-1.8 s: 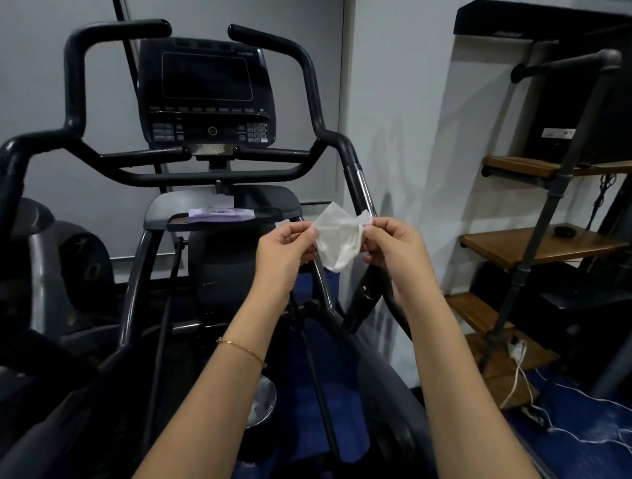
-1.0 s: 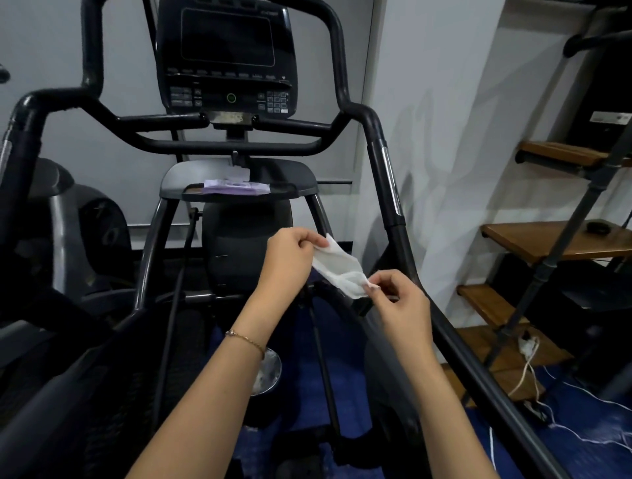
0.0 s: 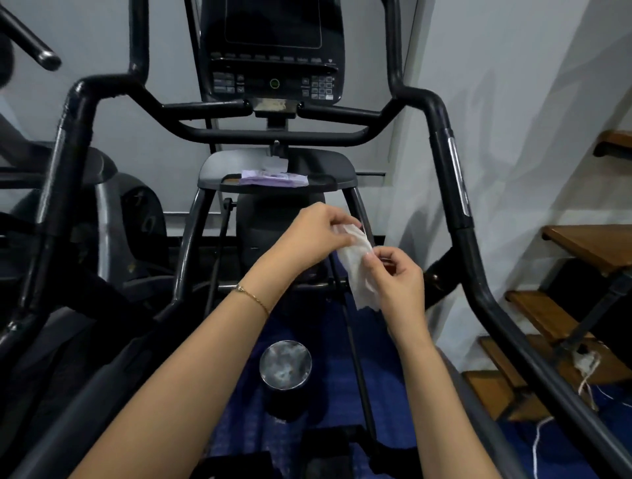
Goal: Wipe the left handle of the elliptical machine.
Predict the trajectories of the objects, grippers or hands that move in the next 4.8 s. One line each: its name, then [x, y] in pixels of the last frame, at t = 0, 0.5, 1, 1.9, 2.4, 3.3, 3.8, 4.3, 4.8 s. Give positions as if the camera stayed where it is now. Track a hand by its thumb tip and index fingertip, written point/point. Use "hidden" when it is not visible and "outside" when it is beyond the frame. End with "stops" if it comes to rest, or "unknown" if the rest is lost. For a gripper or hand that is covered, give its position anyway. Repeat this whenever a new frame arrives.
white wet wipe: [358, 266] [276, 221] [247, 170] [233, 138] [217, 114] [210, 96] [204, 101] [209, 102] [197, 97]
left hand: [356, 238]/[362, 227] [275, 184]/[271, 193] [238, 154]/[237, 149] [233, 130]/[233, 128] [215, 106]/[215, 104] [162, 120]/[169, 98] [161, 121]/[168, 98] [171, 128]/[171, 98] [173, 132]/[170, 101]
right hand: [366, 253]/[363, 255] [278, 211]/[276, 210] [244, 168]/[246, 167] [253, 133]/[239, 142] [213, 109]/[212, 109] [211, 108]/[211, 89] [213, 121]/[211, 104] [217, 105]/[218, 95] [199, 114]/[195, 95]

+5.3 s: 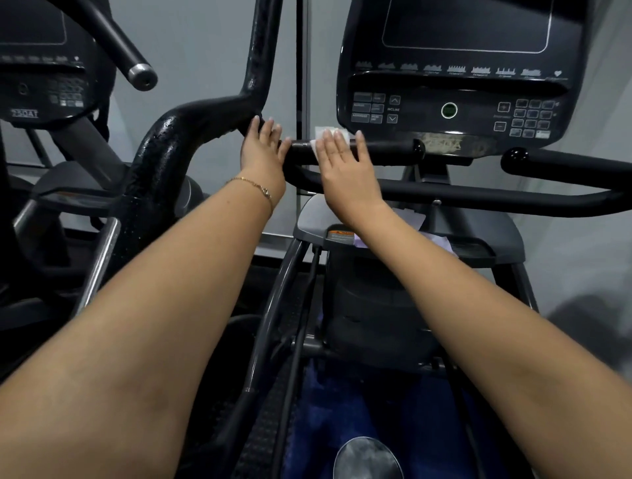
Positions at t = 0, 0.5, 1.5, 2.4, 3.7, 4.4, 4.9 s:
white wet wipe: [327, 136] [317, 134] [339, 135] [414, 191] [389, 172] [372, 171] [417, 102]
left hand: [273, 177]/[286, 132] [263, 153]/[272, 121] [256, 129]/[255, 120] [257, 132]/[256, 123] [241, 137]/[249, 129] [290, 143]/[255, 118] [279, 126]/[255, 122]
right hand: [329, 165]/[323, 131] [306, 168]/[308, 128] [345, 154]/[345, 123] [420, 185]/[414, 182] [393, 174]/[387, 165] [378, 173]/[371, 165] [441, 97]/[425, 88]

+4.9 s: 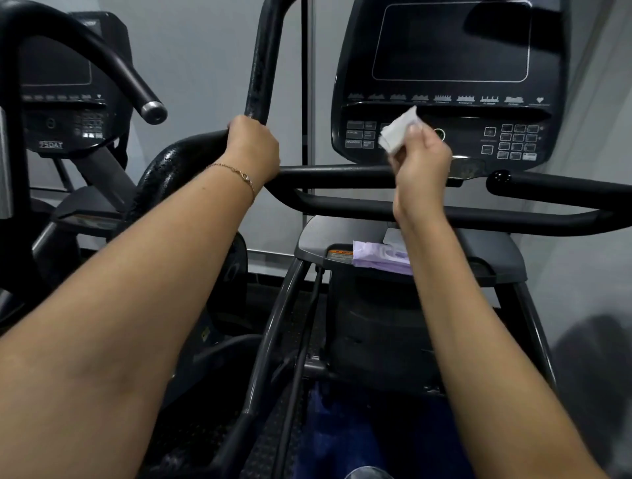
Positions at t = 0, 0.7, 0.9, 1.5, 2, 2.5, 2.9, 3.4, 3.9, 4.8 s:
white wet wipe: [398, 130] [286, 168] [281, 167] [308, 83] [257, 55] [250, 72] [253, 45] [271, 3] outside outside
left hand: [273, 154]/[252, 151] [235, 144]/[236, 141] [238, 140]/[238, 133] [269, 133]/[265, 115] [256, 132]/[257, 110] [258, 133]/[257, 107] [265, 122]/[251, 83] [269, 80]/[260, 35] stops
right hand: [419, 126]/[406, 118] [296, 175]/[296, 155] [292, 186]/[285, 162] [309, 72]/[307, 88] [288, 84]/[264, 72] [283, 93]/[261, 87] [275, 48]/[252, 49] [283, 16]/[269, 8] outside outside

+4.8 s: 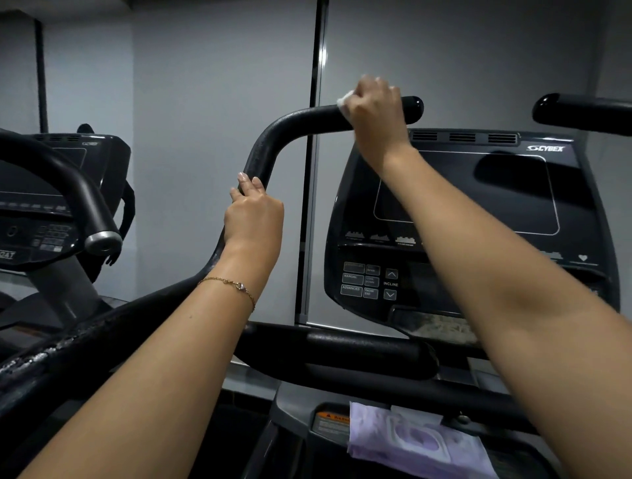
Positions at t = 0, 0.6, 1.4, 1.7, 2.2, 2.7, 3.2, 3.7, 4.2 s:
white wet wipe: [346, 104] [424, 135] [378, 128] [402, 86] [307, 101] [262, 126] [248, 141] [232, 186] [233, 184]
left hand: [247, 220]/[250, 171] [247, 217]/[249, 172] [246, 216]/[252, 172] [246, 214]/[252, 170] [244, 218]/[251, 170] [248, 222]/[247, 168] [245, 230]/[238, 176] [229, 259]/[231, 247] [223, 267]/[226, 258]
right hand: [363, 101]/[357, 101] [426, 143]/[429, 136] [375, 136]/[376, 130] [404, 111]/[397, 97] [306, 113]/[317, 102] [262, 125]/[271, 131] [258, 139]/[252, 138] [258, 188]/[227, 186] [256, 184]/[229, 179]

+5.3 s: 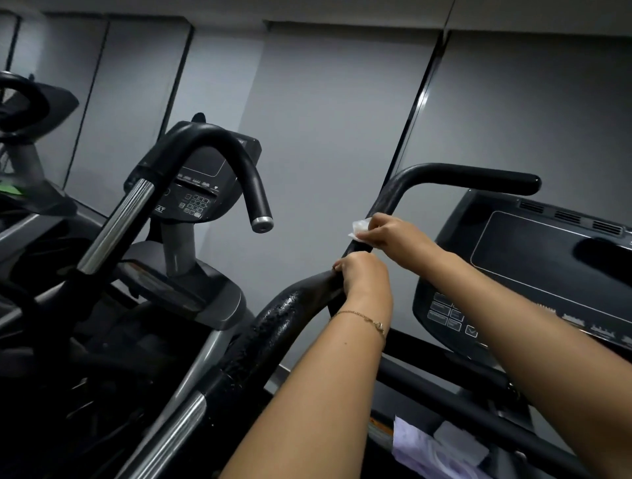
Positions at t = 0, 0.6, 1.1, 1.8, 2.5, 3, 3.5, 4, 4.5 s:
white wet wipe: [359, 229] [354, 256] [349, 280] [354, 290] [308, 271] [293, 278] [277, 285] [232, 329] [237, 341]
left hand: [361, 273]/[356, 268] [350, 270]/[344, 262] [336, 283]/[321, 278] [333, 283]/[319, 277] [279, 322]/[267, 326] [279, 310]/[277, 297] [241, 391]/[211, 388] [189, 430]/[182, 423] [176, 448]/[168, 436]
right hand: [359, 239]/[364, 240] [358, 255]/[355, 254] [348, 276]/[342, 273] [353, 295]/[353, 292] [321, 282]/[307, 269] [307, 280]/[293, 277] [296, 295]/[278, 284] [262, 346]/[241, 331] [263, 391]/[217, 364]

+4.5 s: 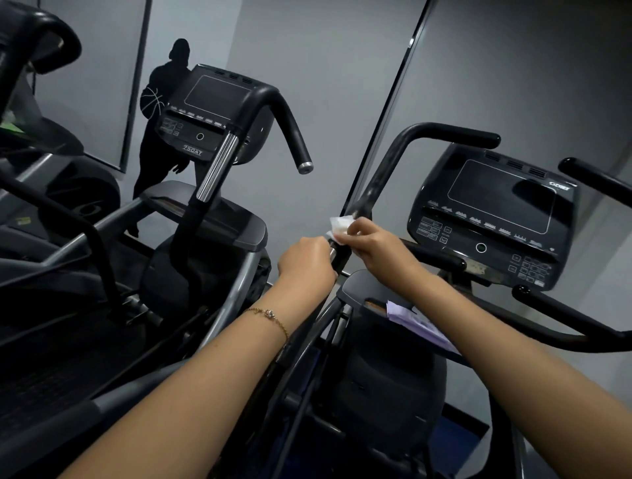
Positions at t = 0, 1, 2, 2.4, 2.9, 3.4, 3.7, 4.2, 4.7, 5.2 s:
white wet wipe: [341, 227] [364, 238] [347, 204] [340, 207] [355, 196] [332, 225] [337, 233] [327, 243] [305, 274] [303, 291]
left hand: [327, 266]/[321, 262] [342, 240]/[341, 233] [344, 239]/[336, 237] [345, 239]/[336, 239] [346, 236]/[337, 235] [341, 248]/[334, 247] [324, 288]/[305, 288] [313, 308]/[295, 312] [313, 309]/[297, 306] [301, 333]/[280, 336]
right hand: [355, 248]/[332, 238] [362, 236]/[358, 236] [356, 198]/[350, 200] [363, 202]/[344, 202] [378, 198]/[360, 194] [355, 242]/[338, 233] [337, 259]/[334, 254] [334, 254]/[328, 251] [313, 296]/[309, 295] [316, 309]/[293, 290]

